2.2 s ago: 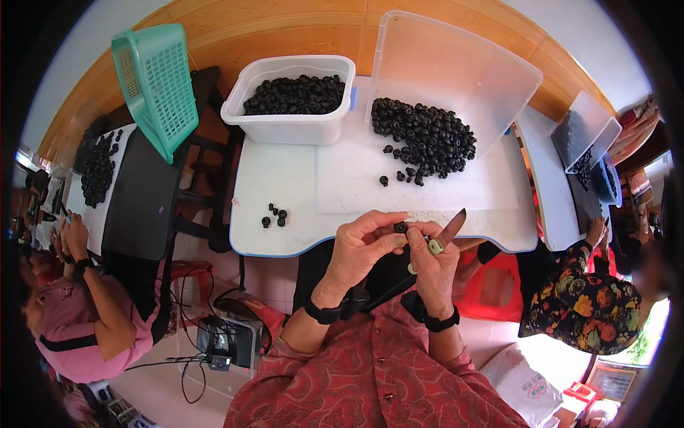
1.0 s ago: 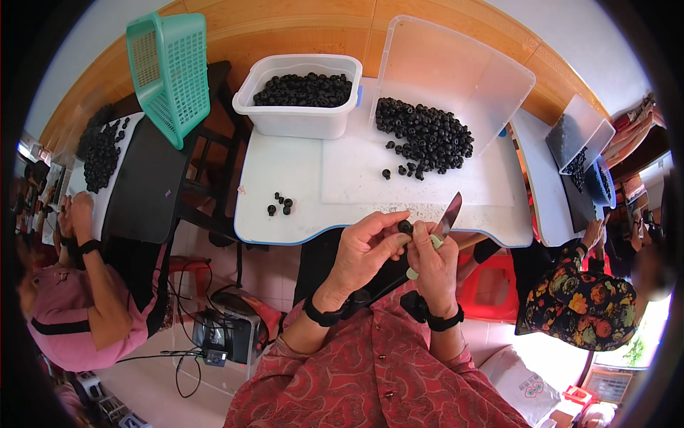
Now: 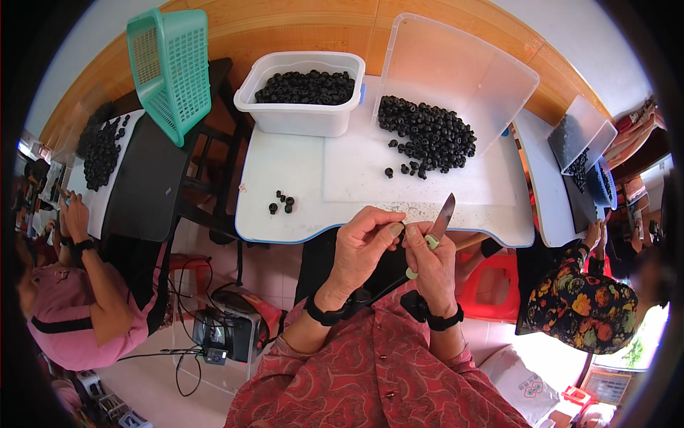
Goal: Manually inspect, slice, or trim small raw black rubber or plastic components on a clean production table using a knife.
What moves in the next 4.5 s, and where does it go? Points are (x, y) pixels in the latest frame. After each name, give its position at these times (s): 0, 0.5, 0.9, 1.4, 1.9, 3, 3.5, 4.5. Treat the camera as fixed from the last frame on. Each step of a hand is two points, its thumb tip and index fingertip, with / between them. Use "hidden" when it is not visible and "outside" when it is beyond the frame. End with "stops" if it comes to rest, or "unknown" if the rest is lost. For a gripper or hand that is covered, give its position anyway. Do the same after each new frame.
left hand: (397, 228)/(402, 217) (395, 224)/(397, 218) (393, 223)/(396, 217) (397, 236)/(399, 219) (398, 238)/(396, 221) stops

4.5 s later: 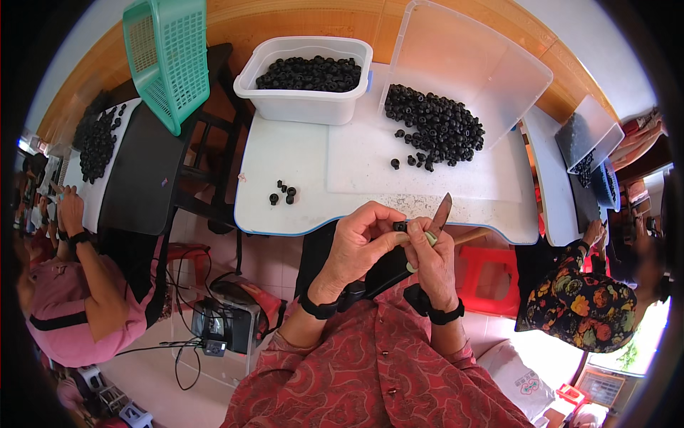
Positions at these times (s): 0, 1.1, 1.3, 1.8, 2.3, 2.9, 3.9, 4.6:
small black rubber cap: (400, 226) (385, 213) (384, 212) (382, 212) (382, 214) (396, 225) (399, 226) hidden
left hand: (403, 236)/(400, 221) (391, 222)/(387, 207) (390, 221)/(387, 206) (388, 218)/(385, 206) (389, 220)/(385, 208) (398, 233)/(397, 218) (402, 234)/(400, 223) (321, 62)/(314, 62)
right hand: (414, 224)/(402, 234) (423, 223)/(423, 213) (423, 223)/(419, 215) (428, 220)/(419, 218) (427, 220)/(416, 219) (413, 227)/(405, 227) (410, 222)/(404, 232) (419, 227)/(413, 234)

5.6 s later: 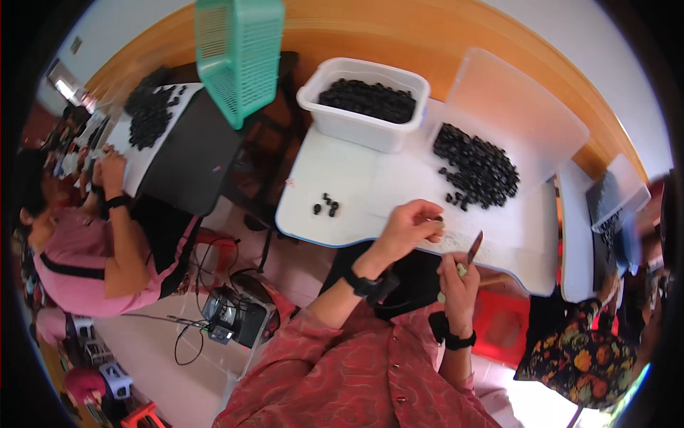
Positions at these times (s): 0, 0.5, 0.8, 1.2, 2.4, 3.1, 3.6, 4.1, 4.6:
knife with pale green handle: (463, 267) (469, 268) (469, 280) (467, 291) (467, 286) (439, 282) (447, 284) (447, 288) (474, 291)
small black rubber cap: (438, 219) (438, 250) (437, 266) (434, 274) (438, 270) (442, 269) (450, 271) (455, 276) (455, 280)
left hand: (440, 224)/(441, 214) (431, 253)/(440, 241) (431, 266)/(438, 258) (428, 268)/(439, 265) (431, 261)/(442, 261) (431, 260)/(441, 261) (439, 270)/(450, 265) (446, 276)/(453, 268) (451, 273)/(457, 273)
right hand: (450, 257)/(445, 259) (453, 254)/(447, 251) (449, 267)/(444, 271) (448, 279)/(443, 282) (452, 273)/(445, 273) (442, 282)/(450, 258) (446, 283)/(457, 258) (443, 285)/(459, 261) (460, 278)/(460, 269)

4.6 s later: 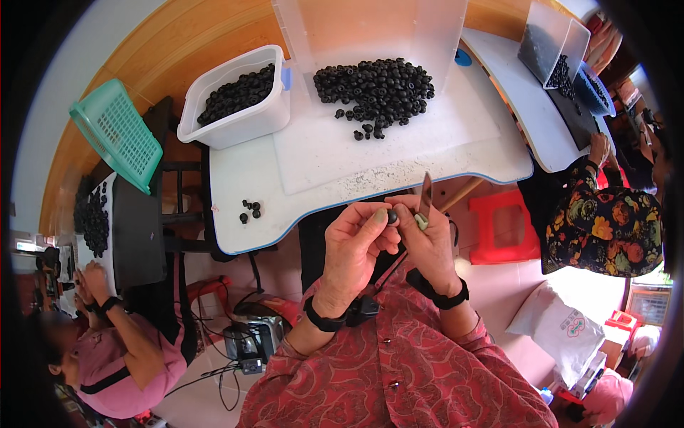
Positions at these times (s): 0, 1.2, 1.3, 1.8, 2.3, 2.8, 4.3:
knife with pale green handle: (422, 216) (429, 213) (429, 214) (404, 229) (399, 229) (397, 230) (417, 219)
small black rubber cap: (391, 216) (391, 217) (391, 217) (386, 218) (386, 215) (385, 217) (373, 210)
left hand: (379, 213)/(388, 209) (379, 215)/(388, 205) (379, 215)/(387, 207) (375, 215)/(384, 207) (374, 216)/(384, 207) (374, 220)/(380, 210) (364, 211)/(365, 209)
right hand: (399, 211)/(394, 201) (407, 207)/(397, 214) (405, 209)/(397, 214) (398, 221)/(390, 205) (397, 227)/(384, 200) (395, 228)/(381, 200) (381, 218)/(384, 208)

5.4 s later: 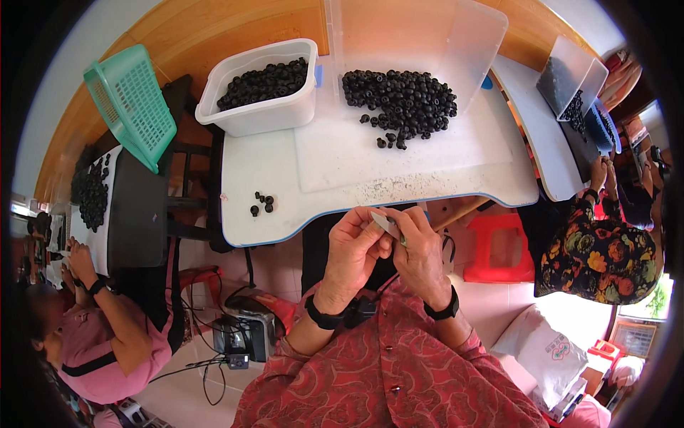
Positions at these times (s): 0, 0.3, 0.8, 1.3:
knife with pale green handle: (397, 233) (398, 234) (404, 219) (424, 226)
small black rubber cap: (390, 220) (392, 222) (401, 239) (382, 216)
left hand: (377, 220)/(381, 217) (380, 222)/(384, 219) (386, 232)/(389, 230) (372, 214)/(376, 214)
right hand: (399, 234)/(387, 210) (399, 235)/(386, 210) (402, 223)/(395, 209) (387, 227)/(389, 212)

